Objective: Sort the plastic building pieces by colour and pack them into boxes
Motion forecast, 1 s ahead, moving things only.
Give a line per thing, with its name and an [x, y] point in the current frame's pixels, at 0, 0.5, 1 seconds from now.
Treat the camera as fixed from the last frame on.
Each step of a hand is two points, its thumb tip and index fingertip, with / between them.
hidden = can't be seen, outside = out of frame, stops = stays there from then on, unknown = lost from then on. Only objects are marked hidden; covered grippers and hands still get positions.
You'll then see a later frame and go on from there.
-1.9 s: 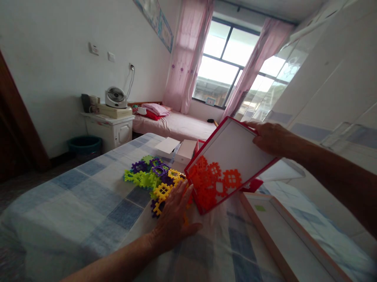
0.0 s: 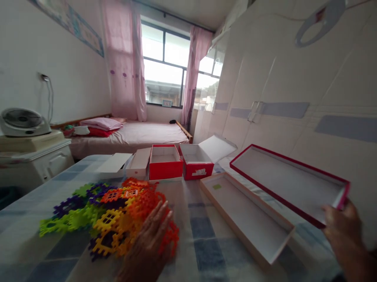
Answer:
shallow red box lid: [289, 183] [260, 176] [243, 171]
left hand: [169, 237]/[174, 213] [206, 251]/[213, 232] [203, 249]/[210, 230]
right hand: [317, 201]/[336, 186] [278, 187]/[284, 186] [268, 194]/[272, 192]

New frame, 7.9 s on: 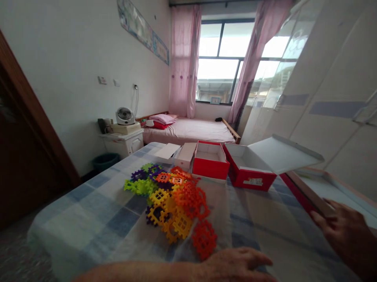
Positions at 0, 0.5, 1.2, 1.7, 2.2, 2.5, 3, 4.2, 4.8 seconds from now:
shallow beige box lid: [336, 196] [320, 193] stops
bunch of orange building pieces: [188, 197] [188, 197] [188, 197] [199, 202] [201, 203] [202, 204] [206, 218] [207, 208] [211, 220]
pile of multicoloured building pieces: [160, 197] [163, 200] [173, 206] [173, 205] [173, 206] [176, 207] [173, 211] [181, 213] [176, 217]
left hand: outside [144, 167]/[143, 166] [171, 177]/[173, 169] [172, 171]/[172, 166] [171, 172]/[168, 165] [180, 175]/[178, 166] [208, 192]/[214, 182] [195, 179]/[189, 178] [212, 194]/[217, 187]
right hand: [303, 210]/[308, 194] [227, 203]/[225, 191] [209, 227]/[208, 203] [211, 225]/[209, 203] [211, 226]/[209, 202] [211, 226]/[210, 201] [212, 226]/[210, 201] [212, 228]/[211, 200] [217, 227]/[216, 198]

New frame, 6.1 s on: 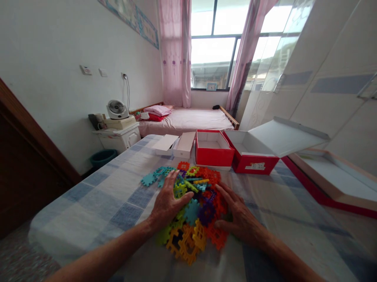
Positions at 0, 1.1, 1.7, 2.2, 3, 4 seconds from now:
pile of multicoloured building pieces: [190, 208] [196, 209] [197, 203] [201, 203] [203, 207] [207, 212]
teal square building piece: hidden [211, 236] [235, 237] [254, 251] [256, 255] [256, 255]
left hand: [190, 191]/[179, 171] [146, 168]/[144, 161] [203, 258]/[217, 217] [185, 175]/[185, 165] [195, 166]/[195, 165] [220, 247]/[229, 210]
right hand: [217, 222]/[216, 187] [309, 220]/[305, 206] [230, 254]/[226, 202] [244, 216]/[243, 193] [241, 217]/[240, 195] [242, 212]/[241, 195]

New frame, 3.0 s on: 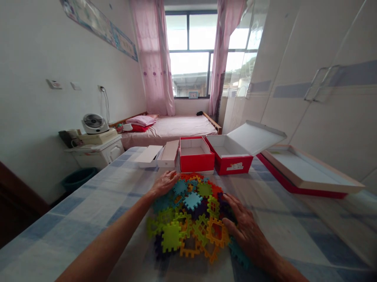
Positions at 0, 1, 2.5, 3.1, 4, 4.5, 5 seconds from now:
pile of multicoloured building pieces: [191, 215] [195, 220] [201, 221] [202, 225] [212, 219] [209, 212] [207, 213]
teal square building piece: [239, 252] [239, 252] [239, 252] [239, 252] [272, 252] [274, 249] [269, 245]
left hand: [180, 174]/[181, 173] [208, 253]/[213, 214] [196, 198]/[195, 184] [166, 190]/[163, 186] [205, 241]/[214, 212] [241, 268]/[239, 263] [169, 171]/[171, 169]
right hand: [226, 218]/[223, 196] [226, 213]/[224, 196] [211, 199]/[206, 188] [196, 188]/[192, 186] [259, 253]/[248, 217] [273, 263]/[267, 231] [269, 254]/[263, 225]

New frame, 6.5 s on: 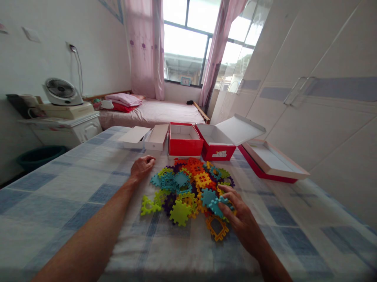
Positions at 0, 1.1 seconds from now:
teal square building piece: [220, 207] [220, 171]
right hand: [221, 203]/[220, 204] [220, 171]/[220, 168]

